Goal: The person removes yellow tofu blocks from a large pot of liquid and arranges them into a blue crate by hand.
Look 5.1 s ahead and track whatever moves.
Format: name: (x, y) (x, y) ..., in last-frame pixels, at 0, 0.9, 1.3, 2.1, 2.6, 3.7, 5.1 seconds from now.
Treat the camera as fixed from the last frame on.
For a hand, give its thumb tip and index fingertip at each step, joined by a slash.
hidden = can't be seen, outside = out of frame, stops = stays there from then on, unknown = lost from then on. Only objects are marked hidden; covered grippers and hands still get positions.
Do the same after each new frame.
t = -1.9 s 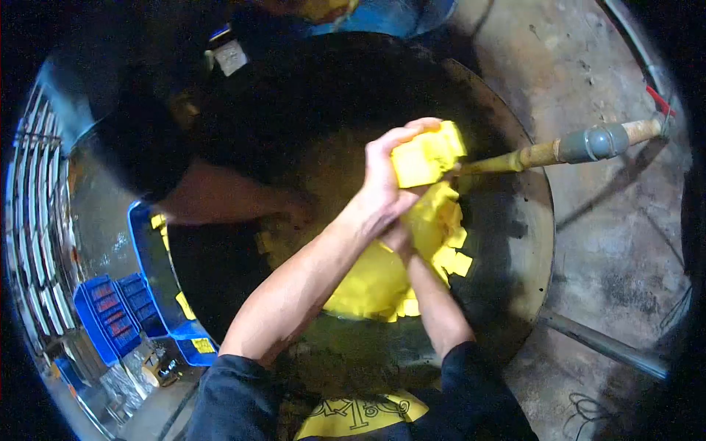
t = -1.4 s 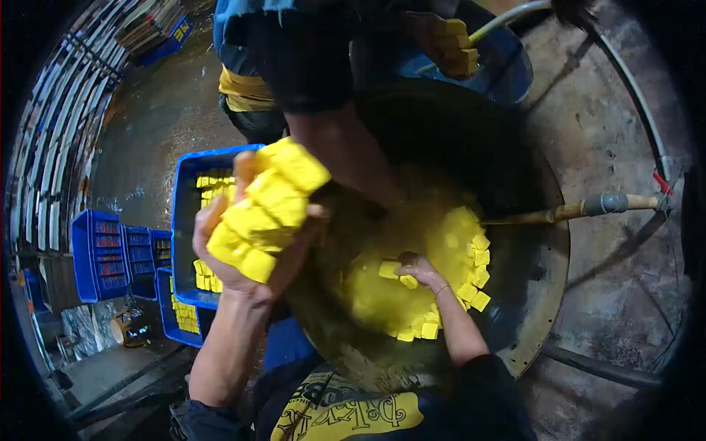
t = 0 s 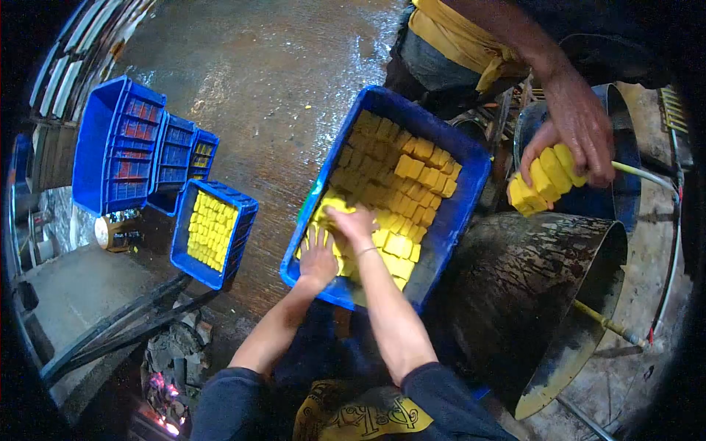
bunch of yellow tofu blocks: hidden hidden hidden hidden (564, 300) (619, 320) (579, 330)
left hand: (334, 256)/(329, 234) (597, 350)/(607, 341) (472, 307)/(470, 302) (499, 311)/(495, 308) (537, 280)/(538, 283) (610, 300)/(610, 300) (533, 284)/(540, 269)
right hand: (328, 211)/(357, 207) (561, 345)/(564, 334) (486, 323)/(482, 321) (524, 281)/(521, 285) (542, 300)/(540, 296) (495, 302)/(495, 303) (566, 373)/(571, 352)

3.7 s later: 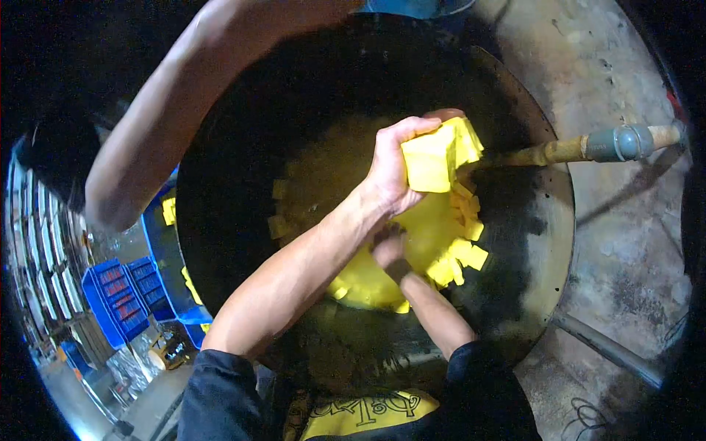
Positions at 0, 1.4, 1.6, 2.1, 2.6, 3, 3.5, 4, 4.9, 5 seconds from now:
bunch of yellow tofu blocks: (441, 154) (126, 301) (99, 318) (144, 282) (184, 255) (174, 265) hidden hidden hidden hidden
left hand: (433, 122)/(461, 118) (152, 269)/(165, 247) (142, 277)/(152, 254) (178, 257)/(190, 253) (203, 232)/(218, 236) (218, 239)/(223, 241) (297, 380)/(285, 372) (402, 421)/(401, 408) (357, 394)/(362, 388) (373, 395)/(379, 390)
right hand: (373, 240)/(376, 240) (163, 352)/(163, 324) (142, 313)/(142, 294) (168, 279)/(177, 268) (199, 243)/(221, 236) (183, 293)/(185, 278) (497, 392)/(492, 362) (506, 338)/(519, 316) (481, 364)/(518, 338) (489, 352)/(524, 324)

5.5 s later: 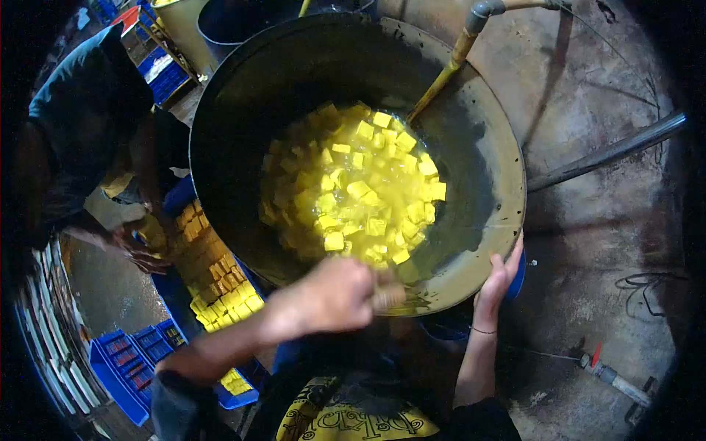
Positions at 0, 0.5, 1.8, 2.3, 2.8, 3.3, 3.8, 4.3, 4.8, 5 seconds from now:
bunch of yellow tofu blocks: hidden hidden (353, 153) (356, 145) (365, 85) (159, 189) (158, 276) (179, 298) (184, 300) (186, 298)
left hand: (394, 299)/(393, 283) (351, 239)/(360, 211) (340, 156)/(342, 154) (340, 141)/(351, 131) (349, 74)/(370, 64) (123, 215)/(131, 164) (156, 272)/(163, 244) (160, 286)/(186, 273) (201, 310)/(190, 301) (196, 298)/(181, 294)
right hand: (494, 254)/(517, 227) (380, 219)/(372, 210) (362, 149)/(364, 143) (366, 126)/(362, 128) (369, 196)/(369, 185) (346, 199)/(338, 196) (160, 300)/(156, 277) (168, 301)/(180, 290) (177, 297)/(192, 278) (175, 271)/(186, 269)

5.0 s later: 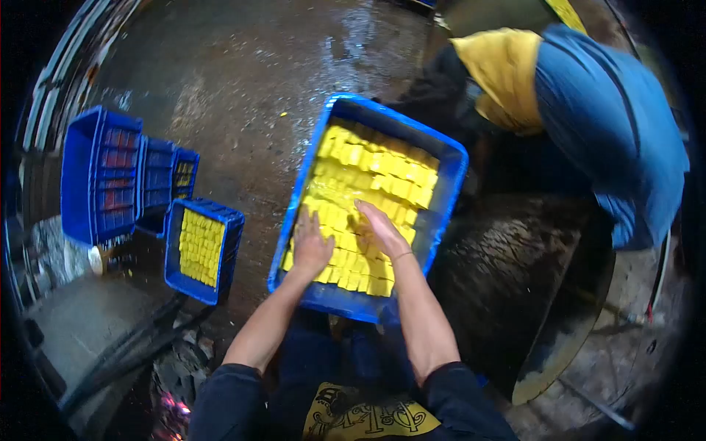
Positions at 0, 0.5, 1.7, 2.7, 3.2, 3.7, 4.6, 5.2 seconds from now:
bunch of yellow tofu blocks: hidden hidden (514, 281) (540, 248) (596, 254) (599, 301) (420, 310) (321, 192)
left hand: (332, 238)/(313, 212) (575, 370)/(589, 362) (511, 280)/(509, 280) (534, 233)/(539, 234) (596, 235)/(597, 237) (601, 302)/(609, 281) (401, 264)/(419, 274) (332, 232)/(326, 215)
right hand: (357, 203)/(354, 202) (578, 346)/(580, 336) (504, 267)/(502, 262) (519, 246)/(522, 236) (487, 267)/(490, 266) (512, 285)/(503, 276) (414, 308)/(444, 261) (324, 178)/(337, 175)

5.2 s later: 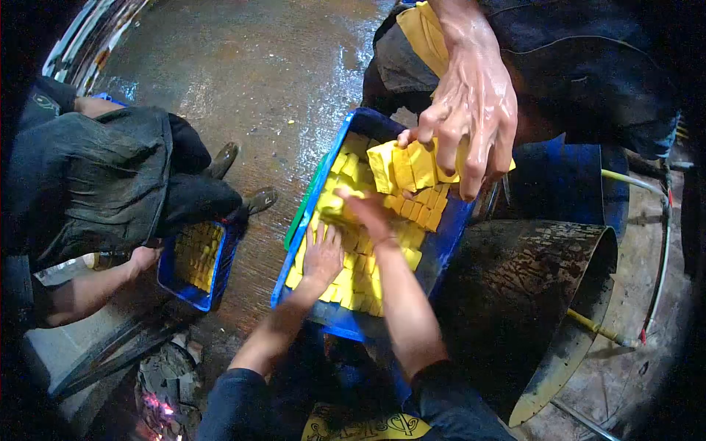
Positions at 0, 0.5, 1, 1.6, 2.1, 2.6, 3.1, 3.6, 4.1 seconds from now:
bunch of yellow tofu blocks: (333, 209) (367, 220) hidden hidden hidden hidden hidden hidden hidden
bunch of yellow tofu blocks: hidden hidden hidden hidden (496, 314) (527, 297) (544, 290) (588, 319) (620, 344)
left hand: (341, 251)/(335, 233) (381, 271)/(386, 250) (531, 333)/(534, 324) (471, 327)/(468, 323) (501, 317)/(495, 316) (527, 283)/(528, 284) (547, 281)/(549, 283) (595, 307)/(595, 314) (628, 345)/(636, 323)
right hand: (338, 195)/(350, 192) (440, 289)/(439, 260) (502, 349)/(503, 337) (497, 325)/(497, 315) (508, 292)/(508, 286) (531, 303)/(531, 298) (517, 318)/(518, 310) (496, 313)/(496, 307) (499, 321)/(492, 313)

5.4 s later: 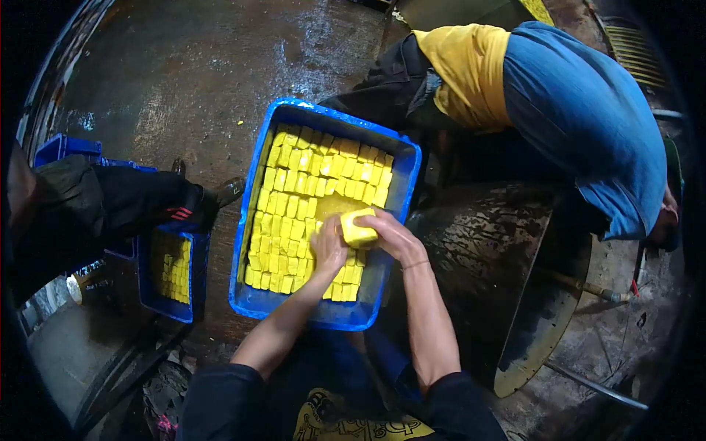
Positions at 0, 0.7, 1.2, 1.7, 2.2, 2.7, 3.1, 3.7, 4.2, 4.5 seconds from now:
bunch of yellow tofu blocks: hidden hidden hidden hidden hidden hidden (488, 263) (500, 264) (518, 244) (586, 264)
left hand: (350, 228)/(343, 217) (421, 261)/(427, 243) (476, 308)/(478, 301) (433, 299)/(430, 294) (456, 272)/(461, 263) (477, 279)/(481, 267) (486, 250)/(487, 253) (497, 250)/(502, 253) (518, 233)/(522, 233) (590, 249)/(592, 256)
right hand: (357, 222)/(355, 216) (531, 333)/(540, 310) (472, 317)/(470, 314) (439, 304)/(438, 302) (498, 271)/(501, 272) (481, 267)/(486, 257) (496, 274)/(493, 266) (515, 257)/(506, 252) (503, 271)/(502, 270) (471, 277)/(475, 271)

